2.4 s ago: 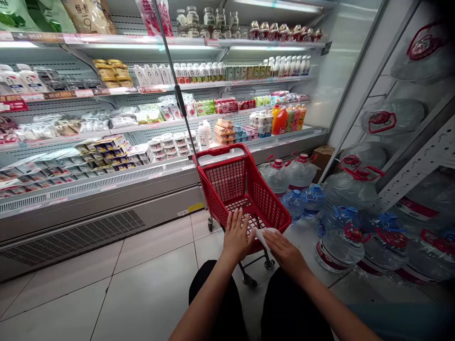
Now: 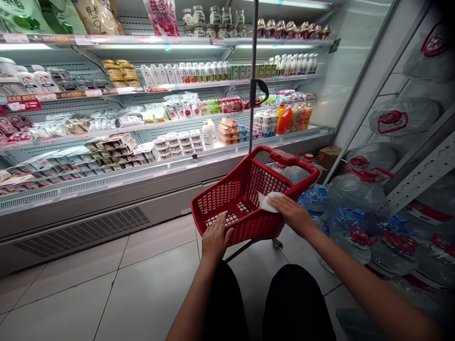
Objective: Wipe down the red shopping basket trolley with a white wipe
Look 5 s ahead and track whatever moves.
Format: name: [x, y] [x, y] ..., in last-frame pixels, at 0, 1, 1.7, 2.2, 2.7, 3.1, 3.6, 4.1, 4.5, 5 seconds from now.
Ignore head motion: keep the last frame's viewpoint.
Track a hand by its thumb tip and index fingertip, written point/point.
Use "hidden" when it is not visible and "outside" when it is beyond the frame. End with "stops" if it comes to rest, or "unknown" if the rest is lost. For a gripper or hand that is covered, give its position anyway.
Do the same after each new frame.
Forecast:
red shopping basket trolley: [249, 202] [247, 203] [237, 198] [239, 203] [239, 196] [242, 198] [246, 203] [254, 205] [259, 203] [263, 203]
white wipe: [270, 201] [277, 195] [244, 205] [259, 220] [270, 221] [277, 227] [294, 229] [298, 222] [280, 212] [263, 207]
left hand: [230, 229]/[225, 213] [231, 233]/[226, 216] [243, 230]/[229, 211] [235, 253]/[233, 221] [252, 234]/[241, 212] [270, 247]/[267, 222] [257, 227]/[253, 207] [232, 207]/[233, 191] [243, 210]/[240, 194] [256, 217]/[252, 195]
right hand: [282, 212]/[266, 202] [290, 207]/[275, 196] [249, 215]/[237, 205] [268, 228]/[255, 220] [273, 238]/[267, 223] [278, 241]/[272, 226] [291, 246]/[289, 227] [300, 234]/[296, 217] [273, 219]/[270, 203] [261, 218]/[257, 202]

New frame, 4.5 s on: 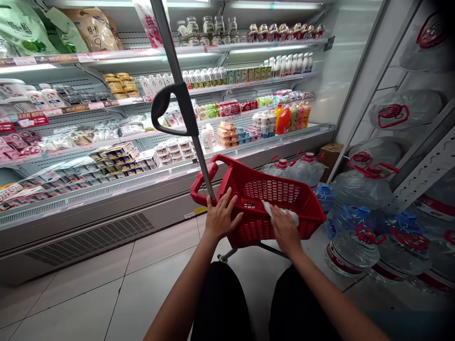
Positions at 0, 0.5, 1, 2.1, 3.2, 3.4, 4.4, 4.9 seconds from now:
red shopping basket trolley: [259, 205] [262, 204] [265, 203] [259, 204] [252, 196] [250, 197] [245, 200] [244, 204]
white wipe: [280, 213] [262, 209] [255, 210] [290, 212] [290, 214] [278, 217] [266, 239] [245, 244]
left hand: [243, 213]/[239, 196] [255, 219]/[251, 197] [262, 222]/[255, 196] [254, 218]/[250, 201] [265, 222]/[262, 204] [262, 221]/[257, 203] [262, 244]/[257, 224] [221, 231]/[215, 215]
right hand: [274, 220]/[270, 204] [261, 220]/[256, 204] [236, 223]/[231, 206] [291, 223]/[286, 209] [287, 222]/[282, 210] [282, 228]/[276, 215] [274, 248]/[261, 237] [254, 253]/[239, 250]

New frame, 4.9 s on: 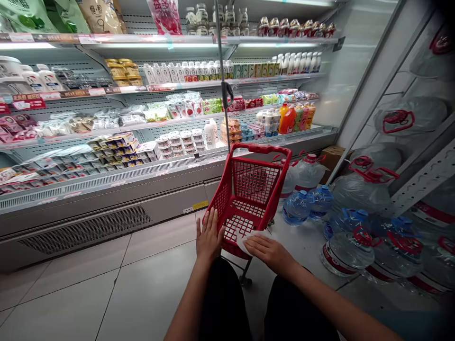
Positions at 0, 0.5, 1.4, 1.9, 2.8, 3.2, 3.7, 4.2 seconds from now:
red shopping basket trolley: [247, 201] [259, 200] [271, 203] [259, 201] [244, 205] [236, 204] [224, 203] [218, 199]
white wipe: [247, 241] [265, 214] [307, 201] [313, 199] [294, 205] [286, 178] [265, 191] [260, 172]
left hand: [223, 227]/[218, 211] [243, 236]/[243, 219] [258, 230]/[261, 213] [260, 218]/[257, 200] [293, 227]/[285, 203] [282, 229]/[289, 211] [254, 218]/[260, 208] [262, 215]/[267, 199]
right hand: [256, 250]/[241, 247] [277, 222]/[262, 212] [314, 212]/[297, 199] [312, 210]/[295, 198] [305, 222]/[288, 210] [299, 186]/[285, 178] [284, 200]/[267, 192] [270, 178]/[257, 172]

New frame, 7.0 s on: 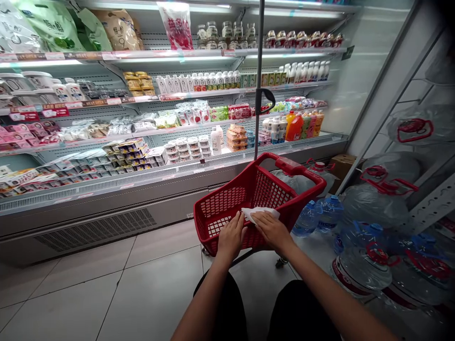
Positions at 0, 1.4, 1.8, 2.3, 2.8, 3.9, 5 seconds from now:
red shopping basket trolley: [252, 207] [252, 204] [254, 202] [253, 203] [251, 205] [265, 208] [272, 213]
white wipe: [259, 213] [270, 202] [266, 233] [292, 229] [282, 240] [301, 227] [309, 235]
left hand: [245, 228]/[245, 213] [239, 247]/[236, 218] [257, 244]/[245, 216] [266, 256]/[264, 229] [257, 245]/[264, 223] [237, 209]/[242, 200] [246, 214]/[246, 195]
right hand: [257, 225]/[249, 215] [268, 208]/[261, 208] [264, 251]/[256, 238] [295, 243]/[287, 232] [284, 252]/[277, 240] [300, 235]/[296, 219] [298, 240]/[295, 224]

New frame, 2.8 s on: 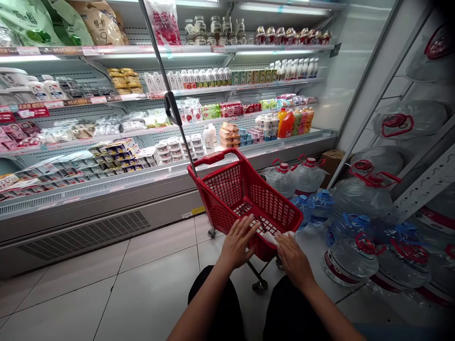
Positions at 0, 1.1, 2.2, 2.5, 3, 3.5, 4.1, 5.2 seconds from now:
red shopping basket trolley: [245, 204] [258, 205] [265, 210] [265, 211] [264, 209] [264, 209] [260, 208] [258, 204]
white wipe: [276, 237] [294, 223] [301, 231] [262, 215] [254, 215] [273, 221] [293, 229] [307, 232]
left hand: [251, 243]/[257, 221] [230, 208]/[235, 199] [239, 212]/[239, 193] [240, 213]/[237, 197] [241, 213]/[238, 196] [237, 212]/[237, 193] [236, 209]/[234, 192] [257, 223]/[259, 204]
right hand: [277, 249]/[270, 237] [293, 231]/[289, 216] [291, 236]/[287, 220] [259, 228]/[250, 213] [254, 221]/[243, 209] [273, 224]/[265, 215] [290, 230]/[283, 219] [298, 238]/[295, 221]

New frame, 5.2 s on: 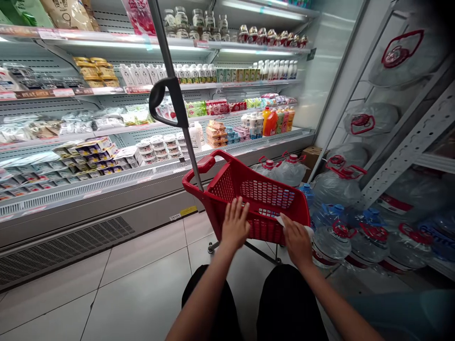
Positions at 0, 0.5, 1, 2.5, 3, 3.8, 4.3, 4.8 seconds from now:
red shopping basket trolley: [247, 201] [239, 199] [229, 202] [241, 198] [247, 206] [244, 207] [239, 207] [237, 206]
white wipe: [293, 224] [269, 228] [266, 229] [241, 224] [269, 202] [298, 194] [289, 196] [273, 204]
left hand: [247, 220]/[248, 201] [235, 212]/[235, 197] [236, 228]/[229, 211] [235, 232]/[227, 213] [217, 225]/[210, 211] [232, 227]/[230, 214] [221, 225]/[225, 213] [260, 224]/[254, 204]
right hand: [285, 231]/[282, 215] [272, 237]/[265, 221] [265, 239]/[253, 232] [234, 244]/[222, 236] [274, 212]/[265, 201] [295, 206]/[287, 192] [294, 207]/[282, 195] [262, 217]/[251, 206]

